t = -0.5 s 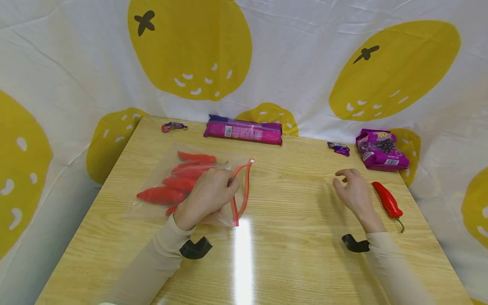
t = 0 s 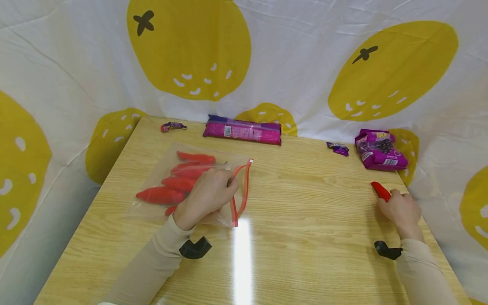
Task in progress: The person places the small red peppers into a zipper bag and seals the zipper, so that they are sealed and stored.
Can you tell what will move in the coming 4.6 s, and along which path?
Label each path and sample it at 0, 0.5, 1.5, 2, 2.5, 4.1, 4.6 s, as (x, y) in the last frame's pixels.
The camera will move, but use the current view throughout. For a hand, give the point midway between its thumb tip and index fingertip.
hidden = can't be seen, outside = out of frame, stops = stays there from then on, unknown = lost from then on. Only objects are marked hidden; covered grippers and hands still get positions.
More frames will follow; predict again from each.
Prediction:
small red pepper: (385, 196) (381, 195) (264, 186) (239, 190) hidden hidden (170, 196)
right hand: (391, 198) (388, 203) (275, 188) (236, 192) (227, 196) unknown

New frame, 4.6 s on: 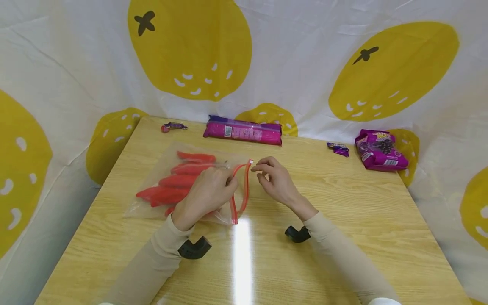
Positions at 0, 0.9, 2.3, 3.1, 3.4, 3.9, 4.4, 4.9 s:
clear Toy Story zipper bag: (191, 185) (229, 200) (257, 173) (259, 170) (261, 179) (264, 180) (265, 175) (264, 175)
left hand: (227, 185) (223, 196) (205, 131) (214, 125) (303, 137) (321, 147) (300, 141) (304, 145)
right hand: (253, 174) (276, 182) (329, 141) (329, 147) (328, 147) (326, 149) (333, 149) (319, 147)

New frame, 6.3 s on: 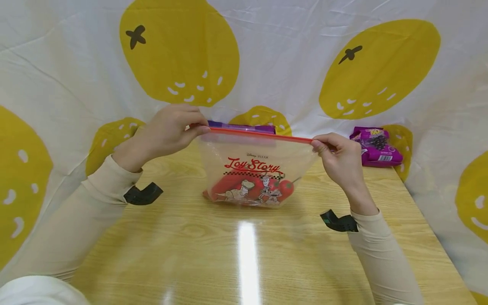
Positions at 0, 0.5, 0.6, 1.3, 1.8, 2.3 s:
clear Toy Story zipper bag: (252, 169) (251, 167) (250, 167) (239, 171) (242, 190) (237, 186)
left hand: (207, 131) (202, 131) (201, 130) (194, 136) (214, 177) (204, 161)
right hand: (313, 142) (309, 137) (305, 134) (256, 148) (288, 146) (283, 178)

